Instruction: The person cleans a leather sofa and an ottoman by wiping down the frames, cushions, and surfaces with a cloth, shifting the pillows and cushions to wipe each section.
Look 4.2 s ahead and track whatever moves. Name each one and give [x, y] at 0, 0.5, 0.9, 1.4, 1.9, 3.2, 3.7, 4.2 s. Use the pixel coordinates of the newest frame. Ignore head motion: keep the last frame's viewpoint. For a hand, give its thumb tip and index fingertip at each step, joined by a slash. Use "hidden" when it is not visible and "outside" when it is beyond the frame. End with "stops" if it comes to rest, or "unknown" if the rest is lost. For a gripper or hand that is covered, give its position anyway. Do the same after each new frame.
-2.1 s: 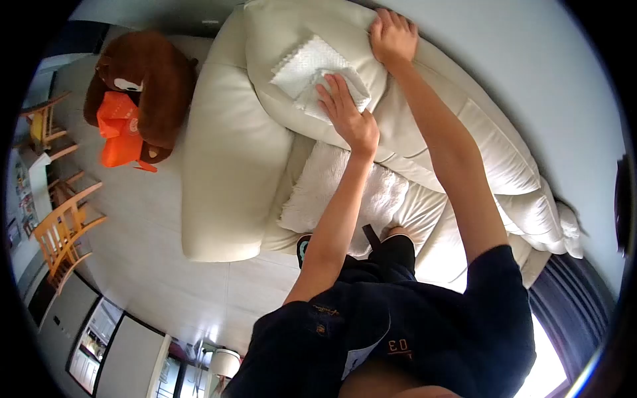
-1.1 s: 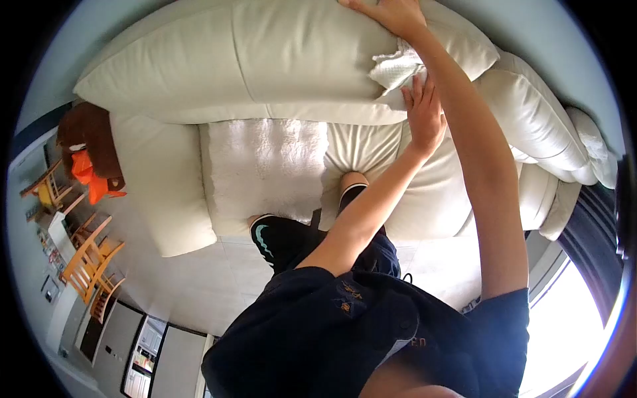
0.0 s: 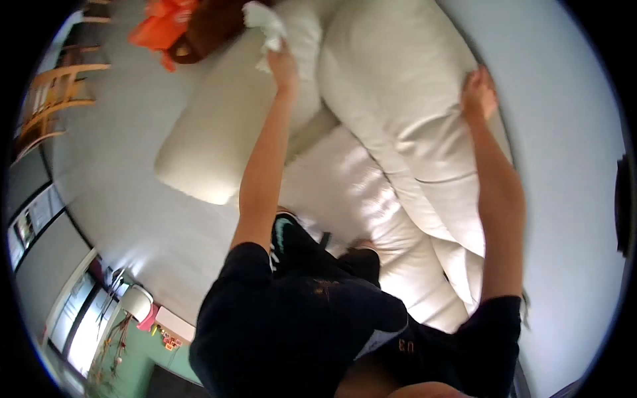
white cleaning cloth: [266, 28] [356, 76] [427, 148] [465, 247] [386, 196] [141, 139] [319, 73] [397, 170]
fluffy white pillow: [333, 187] [333, 187] [333, 187] [333, 187] [333, 187] [227, 123] [225, 136] [225, 136]
left hand: [283, 41]/[280, 41] [380, 96]/[371, 85] [440, 184]/[432, 160] [467, 261]/[470, 250] [379, 202]/[383, 190] [152, 148]/[146, 145] [324, 92]/[313, 73] [411, 198]/[411, 178]
right hand: [472, 71]/[480, 65] [475, 69]/[480, 62] [460, 203]/[464, 195] [418, 312]/[418, 307] [491, 242]/[489, 234] [462, 82]/[473, 64] [462, 78]/[472, 60] [465, 81]/[476, 65]

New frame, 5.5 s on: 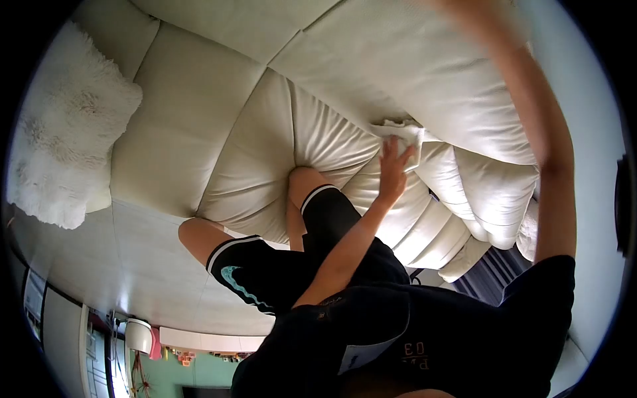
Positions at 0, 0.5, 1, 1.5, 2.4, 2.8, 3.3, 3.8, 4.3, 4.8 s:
white cleaning cloth: hidden [412, 135] [167, 103] [152, 28] [230, 49] [269, 65] [299, 82] [333, 120] [418, 144] [286, 63]

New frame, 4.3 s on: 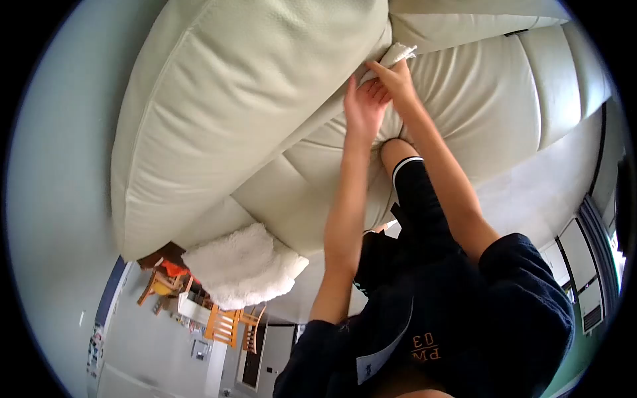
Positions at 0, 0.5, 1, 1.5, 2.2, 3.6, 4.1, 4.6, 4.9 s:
white cleaning cloth: [393, 58] [262, 176] [329, 221] [82, 225] [119, 164] [165, 208] [140, 246] [117, 224] [130, 229]
cream leather back cushion: [239, 99] [239, 99] [239, 99] [239, 99] [194, 152] [169, 200] stops
left hand: [353, 76]/[376, 74] [110, 195]/[111, 181] [119, 205]/[126, 202] [121, 220]/[126, 221] [135, 255]/[141, 249] [166, 232]/[169, 228] stops
right hand: [382, 62]/[382, 58] [279, 203]/[266, 190] [332, 227]/[320, 205] [128, 218]/[94, 232] [141, 168]/[115, 170] [160, 208]/[163, 201] [140, 254]/[141, 248] [115, 226]/[116, 224] [128, 232]/[131, 226]

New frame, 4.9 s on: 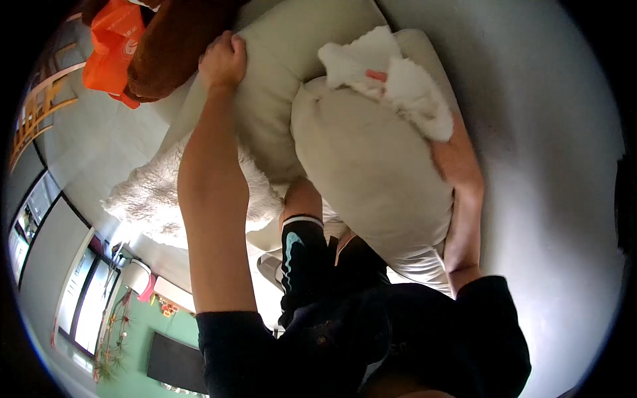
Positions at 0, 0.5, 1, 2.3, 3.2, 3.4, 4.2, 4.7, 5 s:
white cleaning cloth: [390, 80] [376, 66] [453, 136] [480, 290] [474, 289] [482, 270] [474, 315] [466, 287] [494, 184]
cream leather back cushion: [378, 169] [378, 169] [405, 204] [421, 230] [415, 237] [422, 230] [424, 215] [406, 220] [398, 212]
left hand: [235, 37]/[232, 37] [235, 36]/[231, 36] [421, 89]/[401, 67] [473, 176]/[450, 135] [444, 244]/[428, 231] [462, 233]/[447, 220] [474, 206]/[464, 173] [452, 263]/[442, 238] [454, 260]/[462, 242]
right hand: [414, 122]/[401, 96] [405, 95]/[393, 74] [455, 177]/[450, 156] [466, 297]/[483, 290] [470, 296]/[472, 292] [471, 278]/[476, 269] [470, 321]/[476, 320] [449, 290]/[468, 288] [491, 201]/[503, 202]

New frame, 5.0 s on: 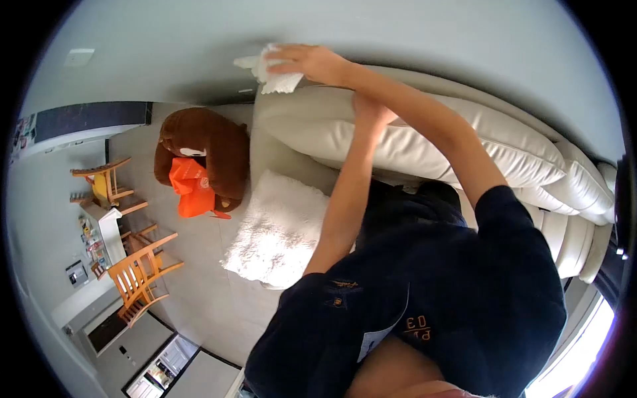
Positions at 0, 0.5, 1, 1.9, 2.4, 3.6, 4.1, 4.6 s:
white cleaning cloth: [271, 70] [291, 78] [413, 77] [396, 67] [391, 54] [469, 85] [543, 129] [541, 123]
cream leather back cushion: [408, 139] [408, 134] [426, 132] [414, 131] [415, 131] [420, 136] [427, 136] [428, 133]
left hand: [403, 96]/[390, 86] [394, 82]/[387, 84] [398, 86]/[384, 98] [396, 79]/[384, 92] [395, 81]/[384, 91] [393, 81]/[380, 85] [397, 80]/[383, 87] [459, 110]/[459, 93]
right hand: [304, 65]/[277, 66] [325, 82]/[321, 84] [441, 85]/[424, 87] [424, 77]/[413, 74] [414, 59]/[393, 51] [486, 97]/[471, 86] [547, 136]/[545, 132] [529, 137]/[538, 124]

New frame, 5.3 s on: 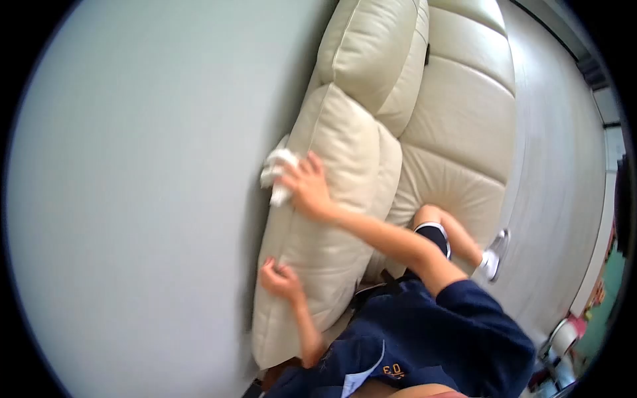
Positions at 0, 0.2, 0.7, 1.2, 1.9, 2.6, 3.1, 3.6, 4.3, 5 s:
white cleaning cloth: [280, 174] [334, 185] [346, 27] [341, 32] [406, 55] [361, 114] [416, 158] [388, 137] [342, 132] [362, 43]
cream leather back cushion: [318, 229] [318, 229] [318, 229] [318, 229] [319, 237] [327, 225] [321, 223] [328, 242] [321, 238] [321, 238]
left hand: [280, 260]/[274, 260] [289, 188]/[283, 184] [291, 113]/[291, 111] [302, 110]/[298, 112] [373, 139]/[361, 138] [349, 121]/[339, 122] [338, 114]/[330, 120] [331, 116]/[320, 118] [316, 122]/[309, 113] [377, 56]/[363, 47]
right hand: [294, 188]/[285, 179] [350, 183]/[341, 171] [350, 25]/[335, 15] [347, 33]/[336, 22] [415, 58]/[412, 45] [383, 127]/[376, 120] [434, 167]/[434, 167] [390, 140]/[385, 139] [369, 107]/[362, 101] [401, 33]/[397, 29]

